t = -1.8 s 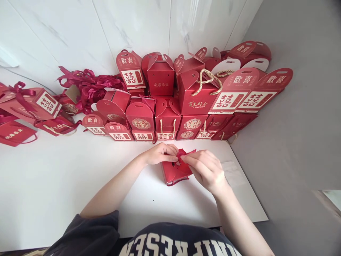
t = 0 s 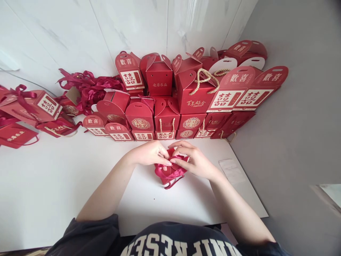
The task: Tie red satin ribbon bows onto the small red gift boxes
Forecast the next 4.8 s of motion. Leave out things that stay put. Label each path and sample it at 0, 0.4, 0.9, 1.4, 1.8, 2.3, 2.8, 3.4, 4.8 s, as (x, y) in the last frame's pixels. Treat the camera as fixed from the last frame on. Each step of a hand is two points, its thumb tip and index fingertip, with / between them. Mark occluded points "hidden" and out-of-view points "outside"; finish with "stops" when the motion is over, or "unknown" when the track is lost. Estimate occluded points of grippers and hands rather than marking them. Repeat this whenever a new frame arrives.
small red gift box: (171, 171) (168, 170) (169, 170) (171, 164) (170, 163) (171, 162) stops
red satin ribbon: (169, 168) (165, 168) (167, 171) (178, 171) (177, 172) (178, 172) (177, 171) stops
left hand: (171, 165)/(168, 168) (168, 165)/(171, 165) (169, 166)/(172, 167) (167, 158)/(169, 161) (167, 158)/(167, 161) (167, 158)/(166, 162) (167, 158)/(166, 162) (167, 156)/(167, 159) (168, 156)/(167, 159)
right hand: (174, 161)/(173, 161) (177, 171)/(172, 173) (177, 169)/(173, 168) (175, 156)/(171, 157) (175, 157)/(172, 158) (179, 157)/(173, 152) (179, 157)/(170, 154) (177, 157)/(169, 151) (180, 154)/(175, 148)

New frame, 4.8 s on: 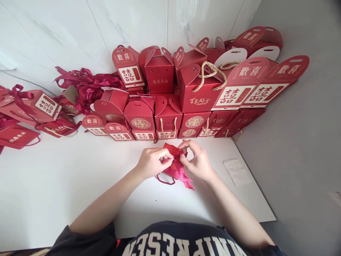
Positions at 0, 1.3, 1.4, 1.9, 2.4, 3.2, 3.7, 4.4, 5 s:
red satin ribbon: (180, 171) (182, 154) (183, 154) (181, 158) (181, 159) (175, 163) (170, 163) (163, 154) (171, 158)
left hand: (170, 157)/(169, 161) (171, 159)/(169, 162) (171, 159)/(169, 162) (170, 159)/(169, 163) (170, 160)/(170, 163) (170, 161)/(171, 163) (163, 159)/(157, 167) (154, 151)/(155, 154) (170, 162)/(173, 151)
right hand: (182, 155)/(177, 149) (205, 140)/(200, 136) (209, 141)/(203, 136) (188, 144)/(189, 150) unknown

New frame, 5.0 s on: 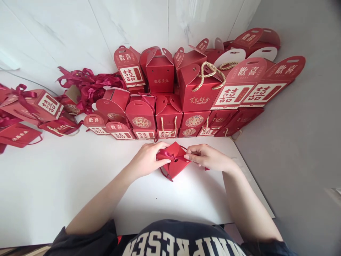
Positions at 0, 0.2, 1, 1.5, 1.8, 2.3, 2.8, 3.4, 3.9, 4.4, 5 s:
left hand: (171, 160)/(173, 149) (170, 156)/(168, 152) (166, 168)/(153, 167) (168, 155)/(159, 161) (163, 157)/(158, 162) (164, 169)/(162, 172) (172, 156)/(170, 160) (175, 158)/(174, 155) (176, 162)/(174, 158) (176, 160)/(167, 157) (173, 160)/(164, 157)
right hand: (185, 156)/(192, 162) (186, 156)/(193, 163) (185, 156)/(194, 164) (180, 157)/(187, 164) (186, 152)/(190, 161) (183, 155)/(190, 162) (189, 159)/(192, 165) (181, 155)/(178, 154) (177, 156)/(172, 156) (178, 153)/(176, 153) (176, 160)/(174, 160)

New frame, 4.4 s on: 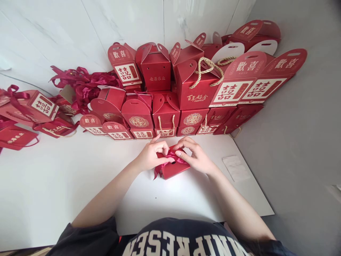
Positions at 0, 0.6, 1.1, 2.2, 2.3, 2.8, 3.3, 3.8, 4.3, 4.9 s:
red satin ribbon: (170, 156) (167, 161) (167, 162) (168, 162) (168, 162) (168, 163) (168, 160) (171, 160) (169, 154) (172, 156)
left hand: (174, 159)/(165, 157) (171, 160)/(162, 157) (171, 159)/(163, 156) (164, 159)/(154, 165) (164, 159)/(155, 166) (163, 162)/(155, 171) (157, 164)/(154, 173) (166, 172)/(167, 174) (162, 158)/(162, 159) (161, 158)/(157, 166)
right hand: (176, 153)/(174, 152) (174, 160)/(172, 159) (176, 158)/(173, 160) (181, 166)/(188, 172) (181, 167)/(188, 172) (180, 162)/(187, 167) (181, 154)/(187, 158) (180, 154)/(188, 157) (184, 150)/(192, 155) (182, 154)/(191, 159)

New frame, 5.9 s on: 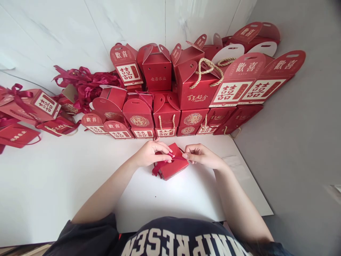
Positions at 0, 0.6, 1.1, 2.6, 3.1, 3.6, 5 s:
left hand: (172, 158)/(170, 161) (172, 160)/(170, 158) (172, 161)/(171, 158) (169, 153)/(163, 156) (166, 159)/(163, 154) (162, 157)/(144, 162) (156, 174)/(159, 175)
right hand: (184, 155)/(191, 161) (183, 155)/(186, 161) (172, 157)/(166, 156) (172, 156)/(171, 156) (181, 152)/(181, 152) (182, 154)/(189, 164) (179, 159)/(185, 166)

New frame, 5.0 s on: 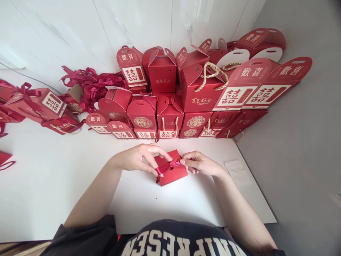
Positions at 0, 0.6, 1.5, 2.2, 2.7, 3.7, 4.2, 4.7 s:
red satin ribbon: (170, 165) (171, 159) (170, 158) (166, 162) (164, 163) (172, 158) stops
left hand: (158, 175)/(161, 177) (171, 160)/(170, 161) (173, 162)/(167, 162) (172, 159)/(164, 157) (171, 157)/(163, 157) (168, 157)/(171, 160) (167, 156)/(166, 156) (167, 156)/(164, 159)
right hand: (181, 161)/(187, 169) (186, 156)/(187, 164) (176, 158)/(173, 156) (175, 159)/(174, 158) (175, 161)/(171, 164) (175, 160)/(174, 161) stops

